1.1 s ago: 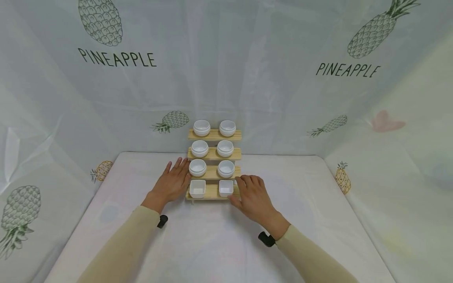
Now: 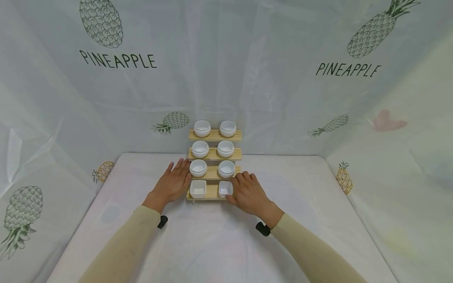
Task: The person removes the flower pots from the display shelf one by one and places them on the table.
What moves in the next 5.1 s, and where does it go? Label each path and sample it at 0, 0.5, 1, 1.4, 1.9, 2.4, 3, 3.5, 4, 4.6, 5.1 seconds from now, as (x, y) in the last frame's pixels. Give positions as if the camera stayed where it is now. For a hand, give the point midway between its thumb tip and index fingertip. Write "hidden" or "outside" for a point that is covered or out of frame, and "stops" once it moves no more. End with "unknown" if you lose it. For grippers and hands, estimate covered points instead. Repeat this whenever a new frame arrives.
white square flower pot: (226, 189) (236, 192) (259, 181) (258, 179) stops
right hand: (231, 191) (242, 193) (265, 183) (264, 180) (265, 177) (265, 177) (265, 177) (260, 172) (241, 184) (203, 190) (199, 190)

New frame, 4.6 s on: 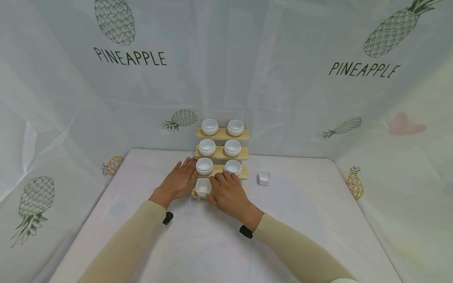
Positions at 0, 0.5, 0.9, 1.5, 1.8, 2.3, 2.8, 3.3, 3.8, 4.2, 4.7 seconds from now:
white square flower pot: (203, 186) (202, 187) (202, 190) (212, 191) (228, 190) (255, 185) (279, 178) stops
right hand: (210, 188) (206, 189) (206, 192) (218, 196) (234, 194) (261, 187) (285, 180) stops

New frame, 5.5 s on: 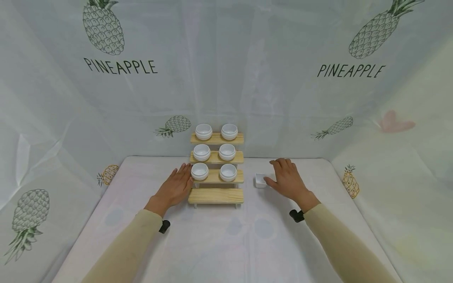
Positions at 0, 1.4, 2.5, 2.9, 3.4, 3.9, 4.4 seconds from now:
white round flower pot: (228, 172) (227, 172) (229, 175) (237, 179) (252, 182) (260, 188) (263, 196)
right hand: (271, 172) (230, 175) (234, 180) (242, 182) (257, 186) (265, 193) (268, 201)

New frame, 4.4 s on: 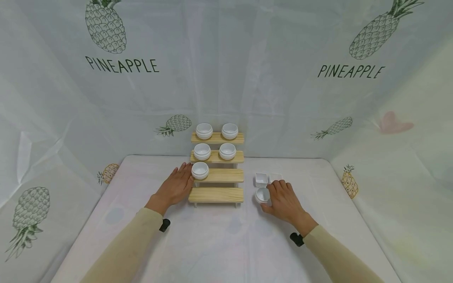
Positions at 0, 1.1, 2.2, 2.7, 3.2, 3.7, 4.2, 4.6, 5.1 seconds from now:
right hand: (268, 200) (266, 199) (265, 198) (244, 183) (212, 177) (201, 171) (200, 171) (202, 175) (202, 177)

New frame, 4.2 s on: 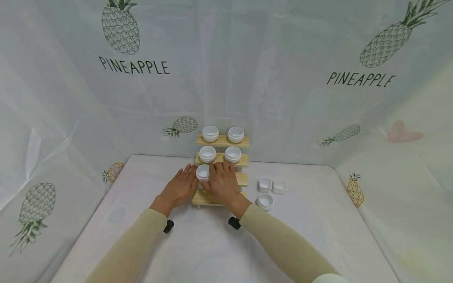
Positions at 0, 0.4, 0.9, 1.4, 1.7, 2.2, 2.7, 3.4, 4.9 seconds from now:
white round flower pot: (203, 172) (204, 175) (205, 177) (217, 181) (229, 184) (251, 186) (271, 189) (287, 197) (283, 202)
right hand: (206, 174) (207, 177) (208, 180) (221, 185) (233, 187) (256, 189) (276, 193) (292, 202) (289, 208)

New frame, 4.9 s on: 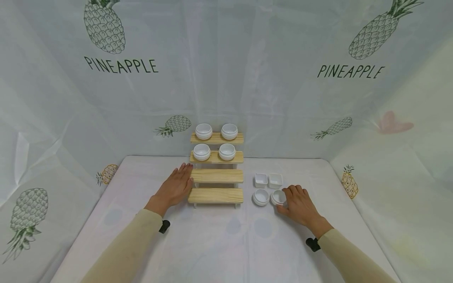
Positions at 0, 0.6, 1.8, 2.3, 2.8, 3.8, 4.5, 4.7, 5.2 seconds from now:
white round flower pot: (227, 152) (227, 152) (227, 151) (226, 152) (225, 153) (226, 161) (233, 177) (237, 184) (245, 199)
right hand: (284, 202) (282, 192) (231, 155) (229, 155) (229, 157) (230, 163) (237, 181) (240, 187) (249, 203)

